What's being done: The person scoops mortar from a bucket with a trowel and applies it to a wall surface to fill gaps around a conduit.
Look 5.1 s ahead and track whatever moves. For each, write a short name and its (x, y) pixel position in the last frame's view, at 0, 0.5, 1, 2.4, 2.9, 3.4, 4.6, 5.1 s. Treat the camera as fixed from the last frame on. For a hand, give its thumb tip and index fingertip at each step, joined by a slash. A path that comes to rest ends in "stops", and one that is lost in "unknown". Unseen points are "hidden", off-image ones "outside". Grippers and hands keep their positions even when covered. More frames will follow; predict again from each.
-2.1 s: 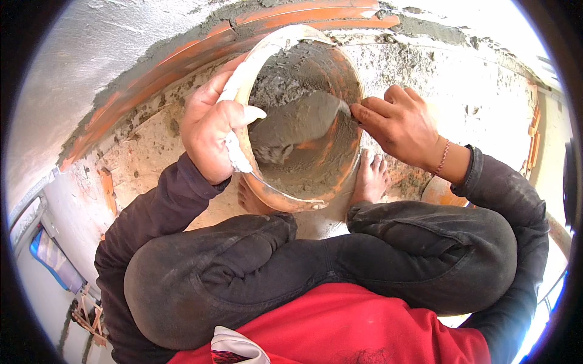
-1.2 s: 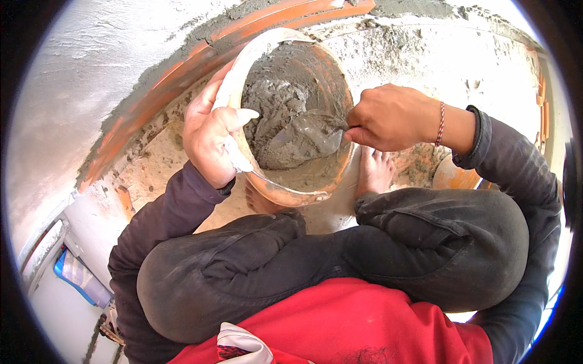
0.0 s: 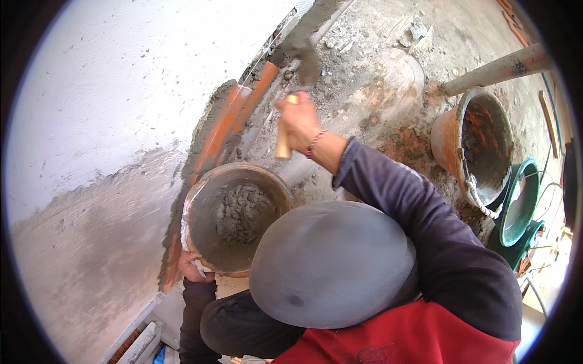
steel trowel with wooden handle: (306, 80) (315, 125) (277, 198) (313, 91) (266, 186) (268, 193) (283, 189) (359, 74)
left hand: (192, 252)/(193, 226) (202, 230)/(205, 205) (212, 219)/(212, 192) (205, 238)/(200, 207) (214, 231)/(205, 196) (212, 245)/(200, 209) (210, 238)/(202, 210) (197, 254)/(195, 233)
right hand: (286, 103)/(294, 99) (359, 143)/(362, 138) (298, 185)/(303, 177) (354, 72)/(354, 62) (287, 171)/(292, 167) (293, 177)/(283, 173) (319, 177)/(323, 169) (361, 119)/(357, 112)

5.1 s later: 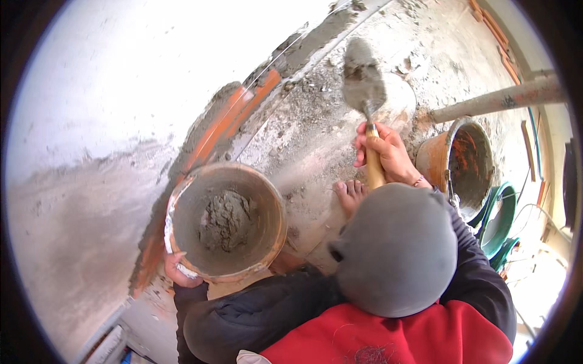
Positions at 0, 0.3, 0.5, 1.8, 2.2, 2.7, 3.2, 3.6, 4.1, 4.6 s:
orange mortar bucket with white-wrapped handle: (226, 222) (222, 219) (221, 222) (234, 223) (231, 218) (229, 213) (222, 218) (233, 214) (240, 215) (229, 215)
steel trowel with wooden handle: (366, 96) (367, 72) (325, 66) (253, 178) (270, 218) (301, 150) (381, 64) (355, 84) (262, 160) (270, 219)
left hand: (177, 257)/(176, 234) (169, 250)/(174, 228) (169, 253)/(173, 230) (206, 229)/(203, 191) (201, 232)/(196, 195) (178, 240)/(179, 210) (169, 238)/(175, 210) (177, 238)/(182, 205) (212, 213)/(214, 178) (199, 230)/(193, 192)
right hand: (362, 138)/(359, 131) (320, 78)/(328, 80) (299, 83)/(305, 82) (286, 183)/(298, 171) (293, 214)/(305, 201) (351, 177)/(345, 177) (339, 64)/(347, 66) (335, 106)/(336, 108) (301, 163)/(307, 154) (297, 212)/(315, 204)

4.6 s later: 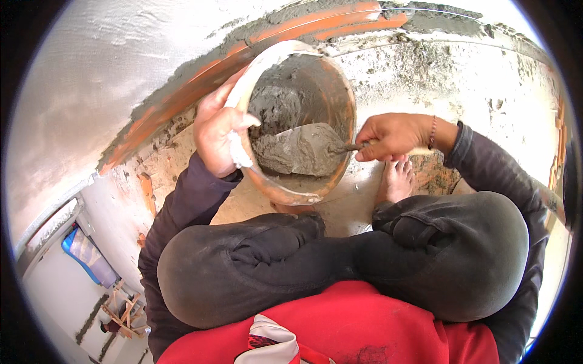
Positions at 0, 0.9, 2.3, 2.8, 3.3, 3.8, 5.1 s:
orange mortar bucket with white-wrapped handle: (290, 121) (248, 132) (290, 130) (296, 126) (299, 122) (287, 123) (277, 116)
steel trowel with wooden handle: (321, 149) (423, 51) (288, 109) (326, 123) (317, 147) (319, 143) (448, 74)
left hand: (242, 121)/(253, 71) (166, 153)/(180, 122) (236, 123)/(263, 74) (247, 120)/(270, 72) (252, 125)/(265, 75) (221, 123)/(236, 83) (207, 107)/(229, 80)
right hand: (357, 158)/(378, 161) (390, 57)/(395, 58) (334, 134)/(335, 126) (358, 136)/(374, 132) (341, 157)/(358, 153) (357, 158)/(378, 165) (443, 110)/(439, 113)

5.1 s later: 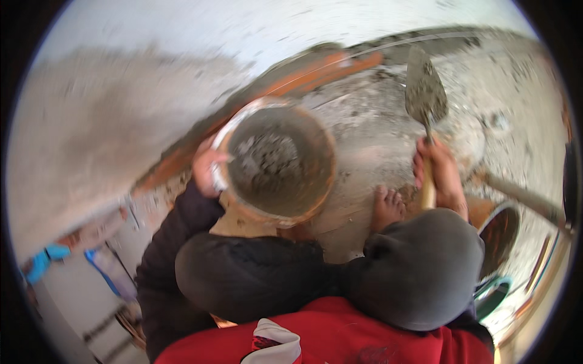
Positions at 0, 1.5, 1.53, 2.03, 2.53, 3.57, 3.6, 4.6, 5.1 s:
orange mortar bucket with white-wrapped handle: (274, 162) (276, 174) (275, 175) (274, 171) (272, 167) (264, 163) (264, 165) (278, 166) (278, 164)
steel trowel with wooden handle: (427, 107) (311, 161) (311, 154) (310, 189) (394, 128) (478, 86) (468, 84) (503, 68) (487, 62)
left hand: (220, 155)/(236, 133) (246, 172)/(259, 131) (245, 173)/(259, 132) (238, 175)/(249, 133) (206, 177)/(218, 151) (214, 184)/(209, 157) (211, 180)/(210, 155) (214, 166)/(232, 140) (213, 164)/(231, 141)
right hand: (423, 144)/(420, 148) (337, 169)/(355, 162) (337, 162)/(355, 156) (335, 195)/(351, 189) (412, 186)/(408, 179) (463, 84)/(457, 85) (456, 90)/(449, 92) (493, 65)/(490, 68) (476, 60)/(472, 64)

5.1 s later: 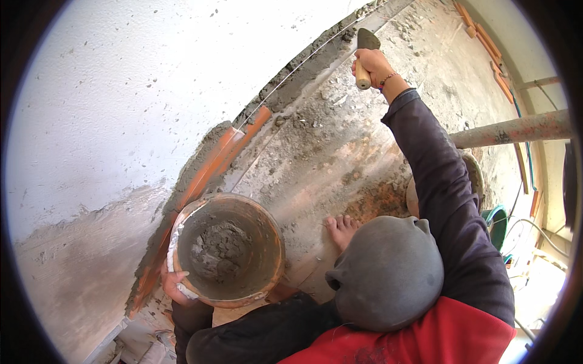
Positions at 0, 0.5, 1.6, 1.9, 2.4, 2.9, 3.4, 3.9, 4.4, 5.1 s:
steel trowel with wooden handle: (367, 45) (357, 47) (373, 60) (363, 49) (352, 53) (357, 53) (360, 52) (367, 59) stops
right hand: (356, 51)/(354, 56) (360, 50)/(353, 53) (361, 64)/(356, 67) (352, 55)/(347, 59) (351, 54)/(345, 59) (355, 57)/(349, 60) (360, 56)/(354, 61) (363, 64)/(359, 68) (357, 63)/(354, 68) (362, 57)/(357, 58)

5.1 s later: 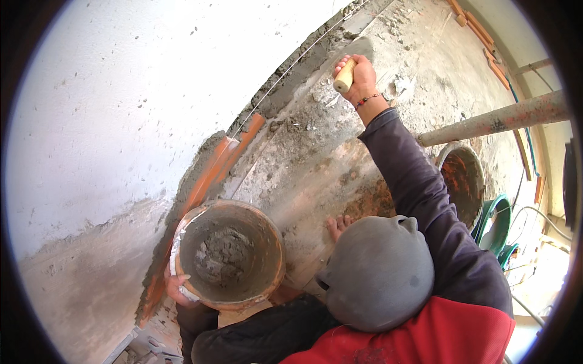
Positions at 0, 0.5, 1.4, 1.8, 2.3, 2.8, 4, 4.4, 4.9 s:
steel trowel with wooden handle: (355, 55) (354, 46) (353, 46) (345, 93) (238, 223) (247, 243) (263, 236) (288, 227) (306, 110)
right hand: (350, 55)/(346, 57) (350, 50)/(346, 53) (341, 49)/(338, 55) (358, 107)/(353, 111) (277, 229)/(274, 221) (281, 246)/(282, 238) (294, 224)/(296, 217) (329, 207)/(329, 198) (332, 83)/(339, 79)

